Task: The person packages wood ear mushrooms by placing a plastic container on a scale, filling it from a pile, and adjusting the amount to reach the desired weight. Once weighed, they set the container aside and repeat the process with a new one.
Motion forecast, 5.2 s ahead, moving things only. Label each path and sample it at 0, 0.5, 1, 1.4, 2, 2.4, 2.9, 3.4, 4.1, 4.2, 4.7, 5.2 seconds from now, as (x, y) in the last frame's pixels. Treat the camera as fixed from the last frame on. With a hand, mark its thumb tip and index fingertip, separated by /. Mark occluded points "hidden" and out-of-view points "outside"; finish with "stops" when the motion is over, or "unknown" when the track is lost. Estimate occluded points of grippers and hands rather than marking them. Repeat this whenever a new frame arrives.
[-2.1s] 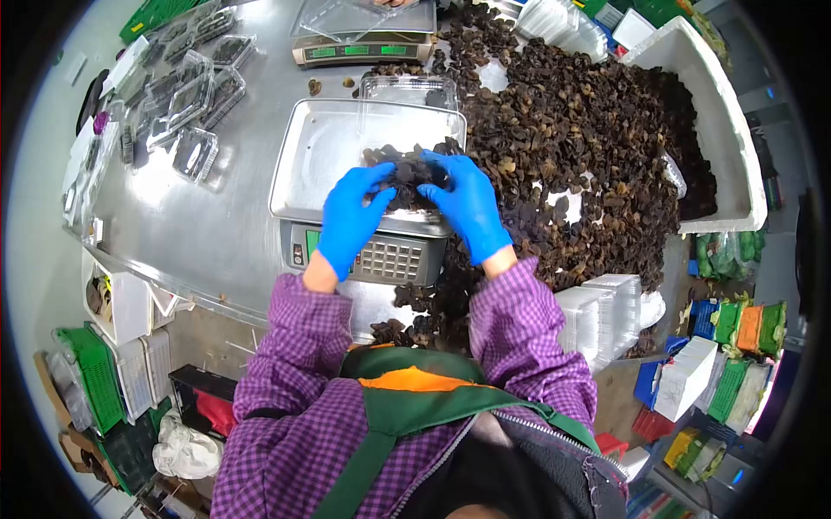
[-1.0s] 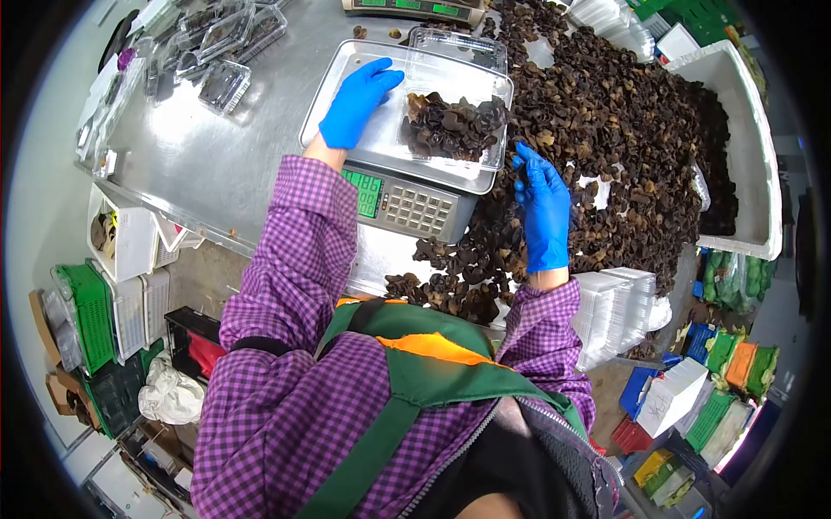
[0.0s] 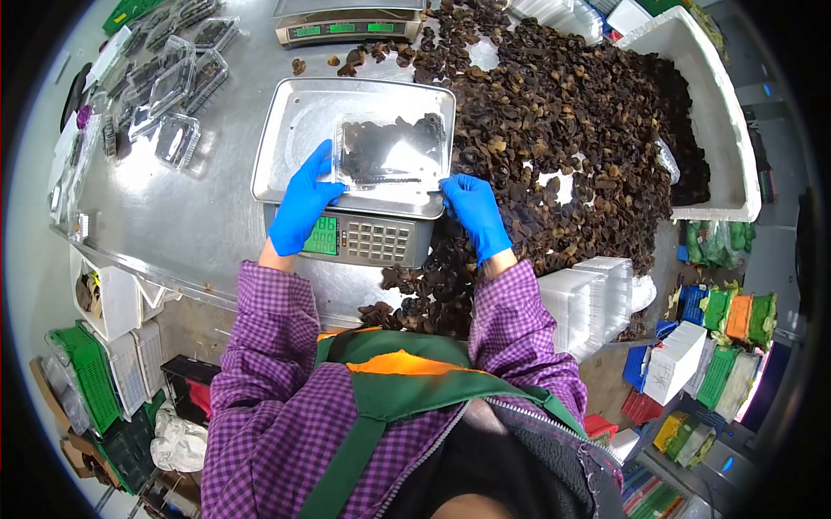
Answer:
clear plastic clamshell container: (392, 153) (385, 156) (385, 156) (386, 164) (180, 43) hidden hidden hidden hidden hidden hidden hidden
clear plastic clamshell container: hidden hidden (597, 287) (604, 213) (395, 140) (468, 204) (462, 255) (431, 263) (397, 122) (366, 114) (372, 98) (370, 112)
handful of wood ear mushrooms: hidden hidden hidden hidden hidden hidden hidden (552, 155) (564, 146) (543, 131) (364, 136) (373, 137)
left hand: (343, 187)/(331, 146) (263, 182)/(257, 158) (288, 147)/(286, 124) (366, 128)/(359, 116) (170, 77)/(167, 69) (360, 133)/(339, 90) (400, 246)/(402, 261) (406, 279)/(400, 296) (300, 76)/(305, 67) (304, 58)/(306, 50) (325, 48)/(318, 32) (264, 144)/(265, 131)
right hand: (440, 182)/(437, 190) (567, 288)/(588, 262) (567, 327)/(578, 325) (561, 296)/(572, 293) (400, 205)/(386, 171) (488, 180)/(485, 130) (593, 107)/(617, 102) (555, 171)/(561, 153) (549, 160)/(545, 130) (527, 149)/(519, 119) (365, 156)/(354, 106) (480, 185)/(496, 156)

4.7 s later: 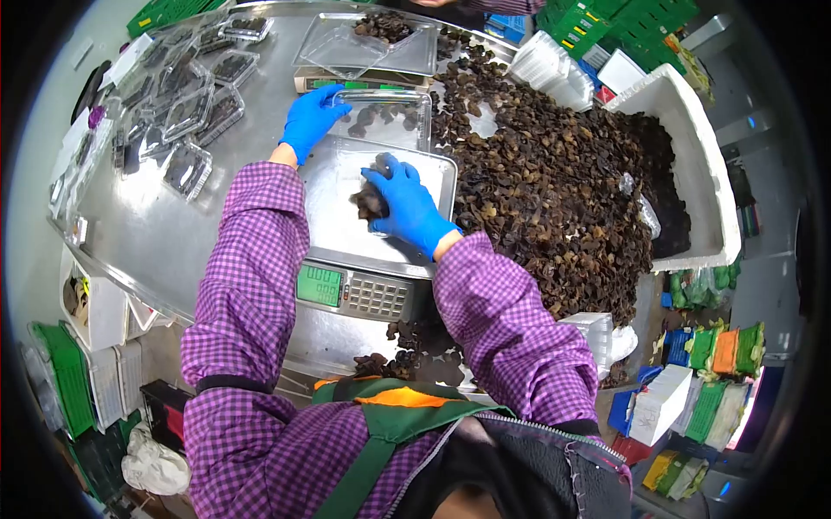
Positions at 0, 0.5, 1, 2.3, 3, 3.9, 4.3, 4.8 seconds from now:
clear plastic clamshell container: (383, 162) (380, 175) (380, 175) (380, 175) (380, 175) (377, 189) (381, 199) (382, 197)
left hand: (344, 109)/(339, 91) (283, 196)/(284, 183) (290, 215)/(294, 199) (370, 224)/(337, 169) (287, 216)/(284, 198) (320, 147)/(329, 135) (337, 230)/(331, 193) (334, 228)/(324, 196)
right hand: (375, 219)/(368, 171) (474, 248)/(490, 221) (466, 250)/(463, 238) (481, 239)/(483, 230) (468, 210)/(469, 191) (492, 253)/(486, 242) (430, 222)/(426, 216) (483, 268)/(491, 242)

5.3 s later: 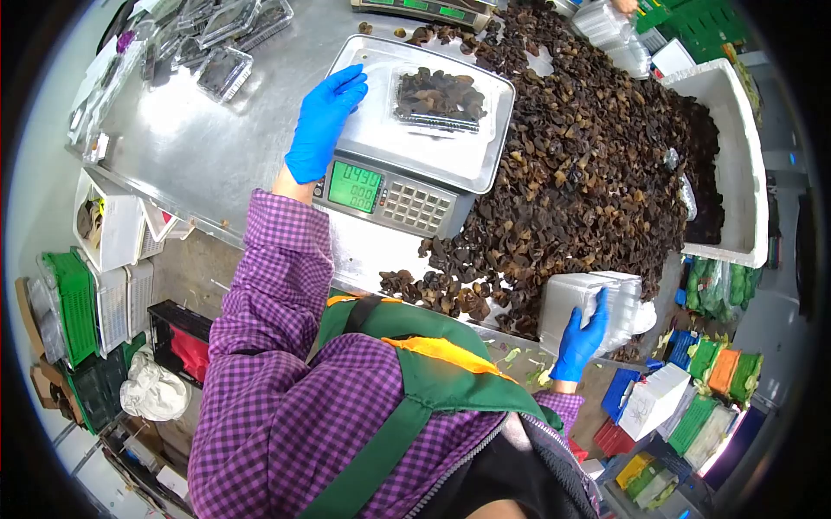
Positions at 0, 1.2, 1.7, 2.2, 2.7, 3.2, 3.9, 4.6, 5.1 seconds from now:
clear plastic clamshell container: (439, 101) outside hidden hidden hidden hidden hidden hidden hidden
clear plastic clamshell container: hidden (422, 67) (435, 70) (451, 85) (465, 99) (456, 98) stops
handful of wood ear mushrooms: (440, 96) outside hidden hidden hidden hidden hidden hidden hidden
handful of wood ear mushrooms: hidden hidden hidden (554, 149) (550, 123) (438, 118) (453, 124) stops
left hand: (362, 87)/(361, 70) (259, 13)/(239, 3) (392, 75)/(379, 50) (401, 110)/(402, 94) (417, 128)/(416, 108) (412, 133)/(408, 105) (365, 130)/(363, 111) (436, 146)/(433, 114) (342, 98)/(343, 85)
right hand: (576, 310)/(596, 293) (452, 161)/(450, 110) (595, 183)/(629, 182) (540, 155)/(559, 139) (550, 129)/(565, 111) (455, 121)/(472, 79) (583, 177)/(593, 161) (537, 142)/(553, 117) (540, 197)/(546, 186)

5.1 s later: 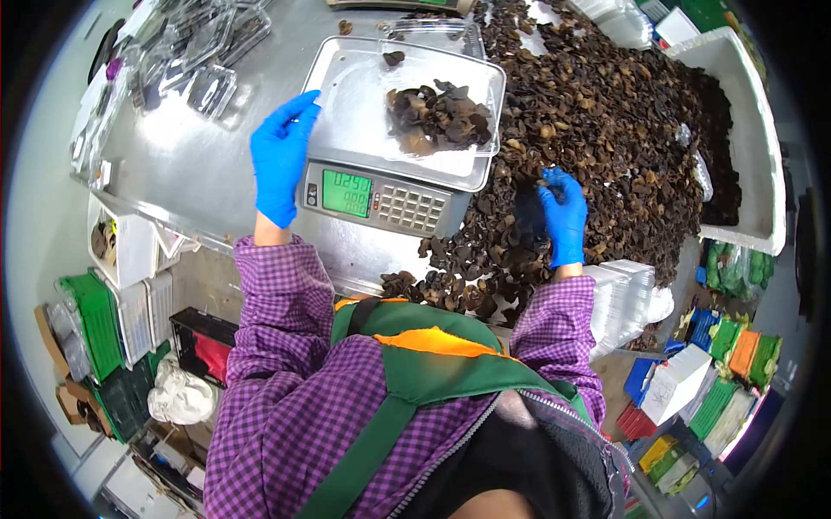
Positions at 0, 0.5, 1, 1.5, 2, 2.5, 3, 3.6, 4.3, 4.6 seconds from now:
clear plastic clamshell container: (441, 97) (441, 97) (441, 97) (437, 89) (443, 114) (440, 112) (435, 112) (435, 112) (204, 9) hidden
clear plastic clamshell container: hidden hidden hidden hidden hidden hidden hidden (610, 290) (626, 188) (491, 88)
handful of wood ear mushrooms: (439, 119) (439, 119) (439, 119) (439, 119) (439, 119) (439, 107) (435, 106) (435, 106) (204, 8) hidden
single wood ear mushroom piece: hidden (551, 168) (532, 124) (525, 97) hidden hidden hidden hidden hidden hidden
left hand: (312, 113)/(313, 97) (302, 111)/(301, 95) (364, 95)/(351, 77) (368, 55)/(375, 46) (383, 132)/(370, 104) (382, 136)/(370, 107) (319, 129)/(320, 110) (392, 96)/(371, 71) (202, 31)/(195, 19) (317, 58)/(322, 44)
right hand: (541, 188)/(547, 176) (553, 176)/(554, 170) (535, 138)/(534, 130) (523, 110)/(527, 104) (529, 150)/(536, 142) (496, 155)/(493, 143) (574, 300)/(596, 278) (581, 314)/(592, 313) (602, 245)/(606, 227) (461, 190)/(467, 135)

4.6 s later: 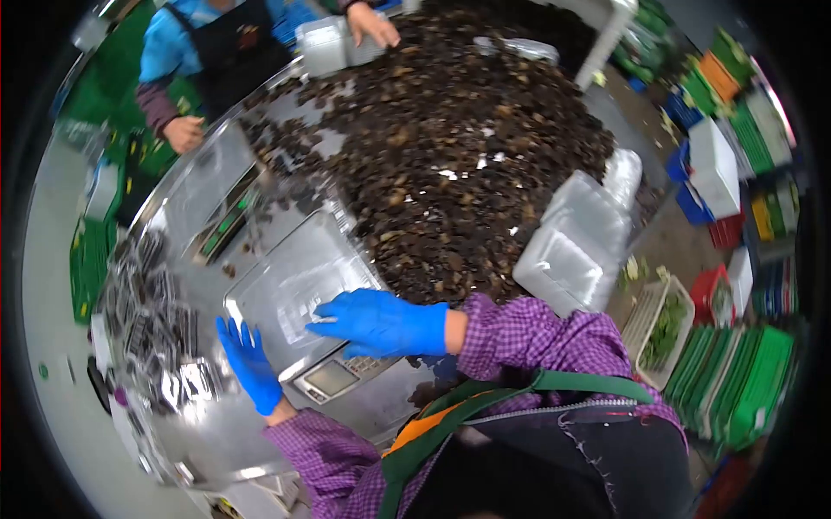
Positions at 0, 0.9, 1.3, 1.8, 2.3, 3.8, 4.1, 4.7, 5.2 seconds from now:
clear plastic clamshell container: (305, 259) (290, 274) (295, 276) (301, 277) (301, 277) (301, 277) (295, 278) (315, 293) (312, 298)
handful of wood ear mushrooms: hidden hidden (467, 156) (334, 237) (307, 297) stops
left hand: (222, 338)/(218, 320) (282, 320)/(256, 308) (278, 322)/(258, 314) (304, 331)/(269, 320) (302, 335)/(271, 322) (269, 337)/(254, 326) (263, 304)/(250, 294) (288, 343)/(269, 325) (308, 342)/(281, 322)
right hand: (354, 341)/(316, 315) (507, 111)/(523, 85) (461, 156)/(456, 128) (325, 261)/(313, 229) (299, 275)/(280, 253) (309, 252)/(286, 237) (285, 240)/(278, 236) (359, 275)/(357, 264) (361, 276)/(358, 265)

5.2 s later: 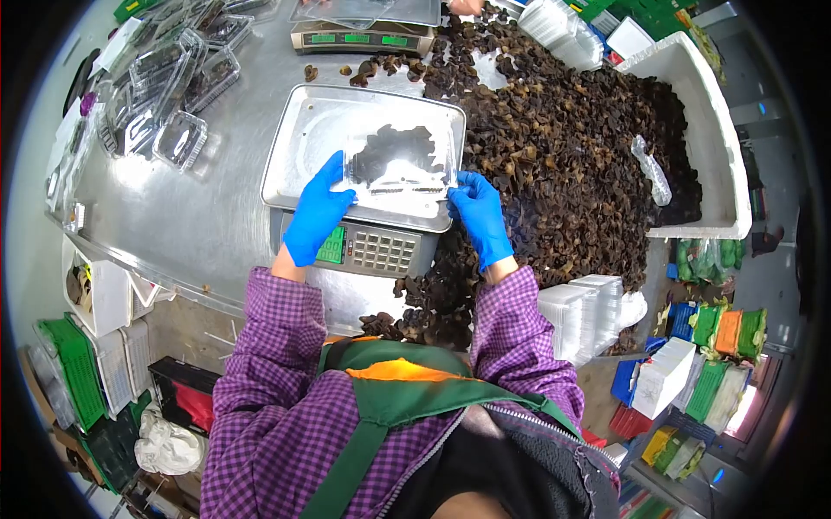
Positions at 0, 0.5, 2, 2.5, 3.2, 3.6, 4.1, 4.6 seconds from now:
clear plastic clamshell container: (397, 163) (397, 161) (383, 171) (206, 52) hidden hidden hidden hidden
clear plastic clamshell container: hidden hidden (484, 177) (483, 170) (403, 128) (402, 128) (411, 133) (411, 140)
handful of wood ear mushrooms: (395, 156) (393, 155) (381, 163) (207, 44) hidden hidden hidden hidden
handful of wood ear mushrooms: hidden hidden hidden hidden hidden hidden (531, 200) (453, 174)
left hand: (353, 194)/(342, 155) (290, 194)/(281, 166) (343, 170)/(342, 152) (172, 95)/(172, 79) (344, 160)/(334, 131) (348, 161)/(339, 134) (362, 185)/(355, 166) (367, 199)/(360, 179)
right hand: (451, 189)/(451, 179) (548, 264)/(567, 242) (484, 256)/(488, 241) (471, 240)/(474, 221) (470, 227)/(489, 188) (517, 203)/(545, 173) (525, 207)/(535, 190) (457, 187)/(457, 156)

